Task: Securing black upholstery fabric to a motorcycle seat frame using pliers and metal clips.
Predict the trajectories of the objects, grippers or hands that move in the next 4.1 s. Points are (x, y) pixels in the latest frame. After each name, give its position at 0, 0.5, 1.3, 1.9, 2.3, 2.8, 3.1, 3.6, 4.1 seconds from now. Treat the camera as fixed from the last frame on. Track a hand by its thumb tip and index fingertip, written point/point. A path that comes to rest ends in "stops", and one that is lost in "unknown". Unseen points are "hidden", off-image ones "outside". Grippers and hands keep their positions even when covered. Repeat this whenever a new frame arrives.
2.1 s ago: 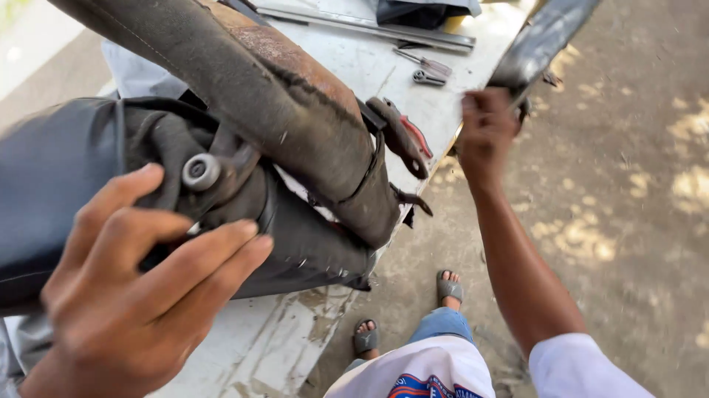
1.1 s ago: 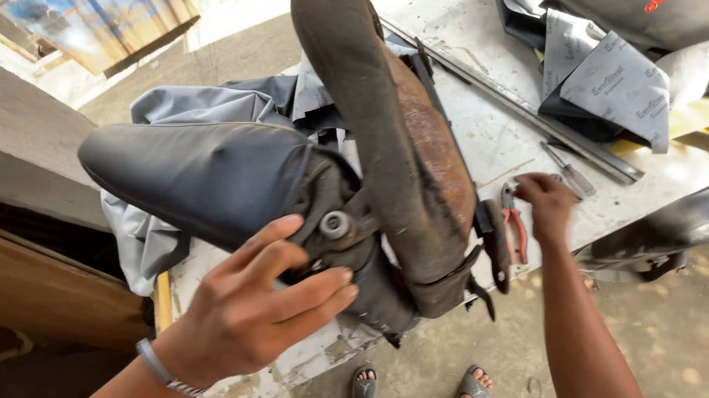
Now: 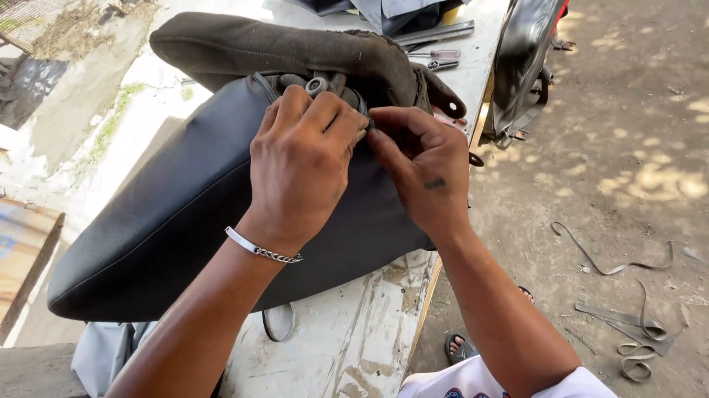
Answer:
red-handled pliers: (450, 121) (450, 121) (450, 121) (450, 121) (450, 121) (450, 121) (450, 121) (469, 111) (506, 93)
left hand: (352, 118)/(356, 122) (358, 121)/(357, 124) (358, 121)/(357, 123) (354, 121)/(352, 128) (356, 134)/(351, 133) (368, 119)/(367, 123) (364, 120)/(364, 132) (362, 121)/(364, 129) (367, 135)/(357, 135)
right hand: (372, 132)/(370, 117) (370, 139)/(370, 122) (363, 140)/(366, 124) (357, 146)/(361, 126) (359, 144)/(363, 129) (362, 135)/(373, 122) (443, 126)/(431, 105) (429, 119)/(432, 104) (515, 119)/(527, 95)

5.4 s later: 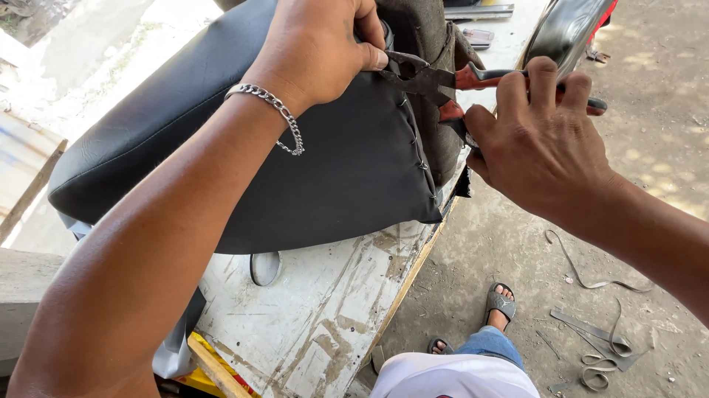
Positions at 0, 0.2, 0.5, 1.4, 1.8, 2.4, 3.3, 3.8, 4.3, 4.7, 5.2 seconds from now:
red-handled pliers: (456, 95) (463, 96) (460, 93) (453, 103) (454, 101) (549, 29) (468, 96) stops
small metal ring clip: hidden hidden hidden hidden hidden hidden (515, 42) hidden hidden hidden (448, 190)
left hand: (382, 65)/(374, 58) (382, 64)/(376, 52) (384, 64)/(376, 57) (380, 61)/(378, 60) (389, 60)/(384, 58) (403, 59)/(392, 54) (417, 109)/(414, 116) (407, 123)/(413, 131) (427, 132)/(418, 141) (425, 179)/(416, 189) (421, 198)/(416, 196)
right hand: (469, 144)/(495, 114) (467, 139)/(497, 114) (468, 149)/(494, 114) (461, 142)/(486, 118) (462, 135)/(488, 117) (534, 75)/(551, 67) (511, 34)/(513, 30) (399, 104)/(409, 78) (456, 56)/(428, 61) (468, 161)/(458, 163) (448, 188)/(446, 185)

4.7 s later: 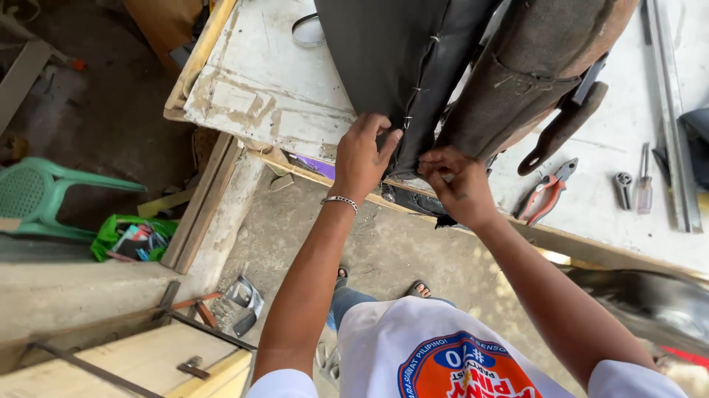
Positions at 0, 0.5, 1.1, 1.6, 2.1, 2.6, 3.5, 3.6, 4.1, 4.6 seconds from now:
small metal ring clip: hidden (403, 169) (391, 179) (387, 175) (387, 179) hidden hidden hidden hidden hidden
left hand: (397, 130)/(386, 125) (385, 140)/(387, 136) (386, 157)/(401, 159) (392, 174)/(401, 175) (401, 176)/(396, 173) (399, 178)/(398, 173) (402, 184)/(406, 178) (402, 184)/(405, 178) (398, 182)/(399, 182) (396, 177)/(396, 174)
right hand: (424, 168)/(420, 159) (406, 168)/(408, 166) (386, 180)/(398, 182) (384, 177)/(388, 177) (385, 171)/(395, 174) (390, 171)/(393, 170) (396, 177)/(410, 179) (397, 176)/(409, 179) (402, 179)/(396, 185) (400, 178)/(398, 181)

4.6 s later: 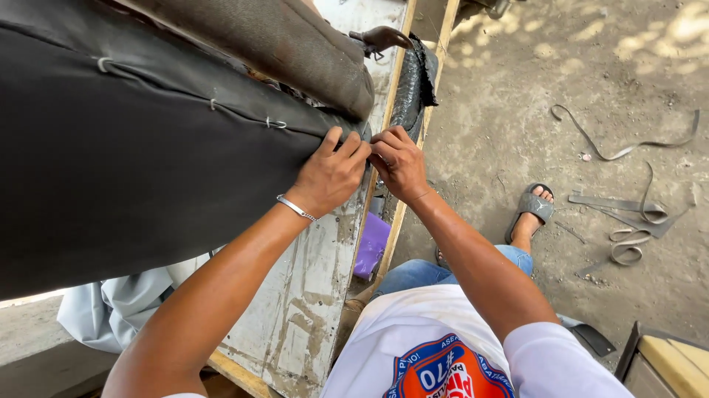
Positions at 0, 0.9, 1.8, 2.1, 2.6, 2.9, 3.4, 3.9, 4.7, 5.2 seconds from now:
left hand: (362, 155)/(359, 156) (368, 151)/(361, 157) (345, 150)/(345, 140) (360, 151)/(354, 152) (363, 153)/(359, 157) (364, 149)/(360, 158) (365, 148)/(361, 149) (364, 155)/(363, 154) (359, 153)/(361, 148) (358, 154)/(360, 148)
right hand: (366, 152)/(371, 155) (367, 156)/(366, 152) (361, 160)/(362, 157) (361, 161)/(362, 159) (363, 160)/(363, 158) (362, 159)/(366, 158) outside outside (366, 153)/(364, 145) (360, 161)/(362, 149)

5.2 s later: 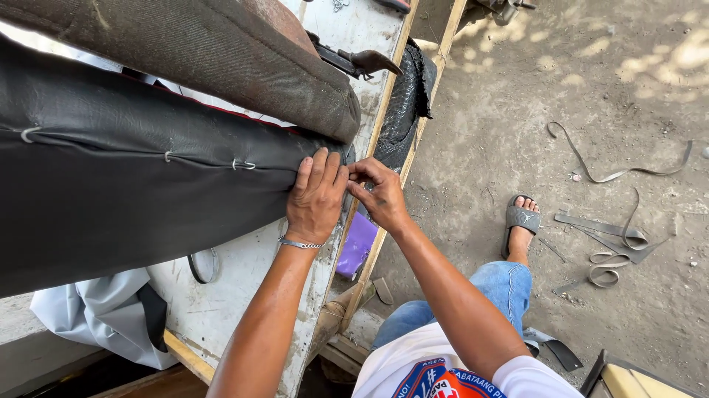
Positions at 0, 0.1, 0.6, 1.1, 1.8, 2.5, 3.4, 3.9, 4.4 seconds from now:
red-handled pliers: outside outside outside outside (438, 180) (387, 169) (393, 169) (385, 170) outside
left hand: (340, 174)/(343, 168) (339, 174)/(342, 169) (341, 167)/(338, 176) (338, 175)/(347, 181) (341, 164)/(338, 170) (340, 160)/(340, 166) (343, 167)/(339, 174) (342, 167)/(341, 168) (329, 242)/(327, 236)
right hand: (342, 182)/(344, 170) (340, 181)/(344, 169) (338, 182)/(342, 173) outside (440, 192)/(446, 179) (418, 207)/(409, 199) (416, 193)/(411, 187) (413, 201)/(406, 188) (447, 32)/(463, 14)

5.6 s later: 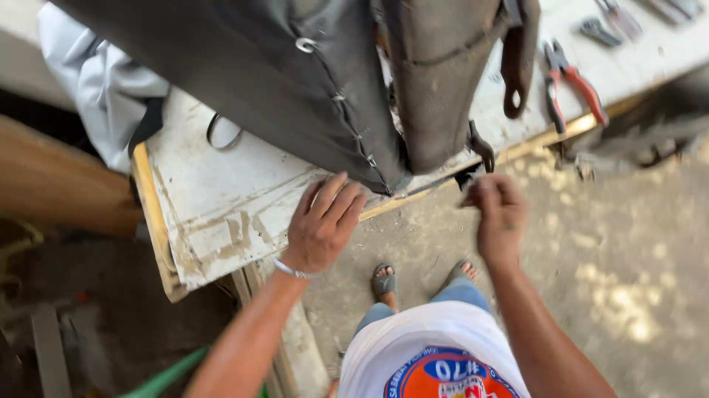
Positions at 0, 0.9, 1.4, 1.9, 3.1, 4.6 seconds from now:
small metal ring clip: hidden (388, 178) (388, 182) (387, 182) (403, 182) (389, 178)
left hand: (357, 203)/(364, 196) (387, 172)/(382, 171) (393, 173)/(382, 168) (390, 176)/(381, 169) (389, 171)/(384, 170) (389, 172)/(387, 169)
right hand: (488, 175)/(478, 184) (389, 180)/(382, 182) (389, 181)/(378, 185) (385, 179)/(387, 172) (397, 183)/(403, 182) (381, 184)/(395, 169)

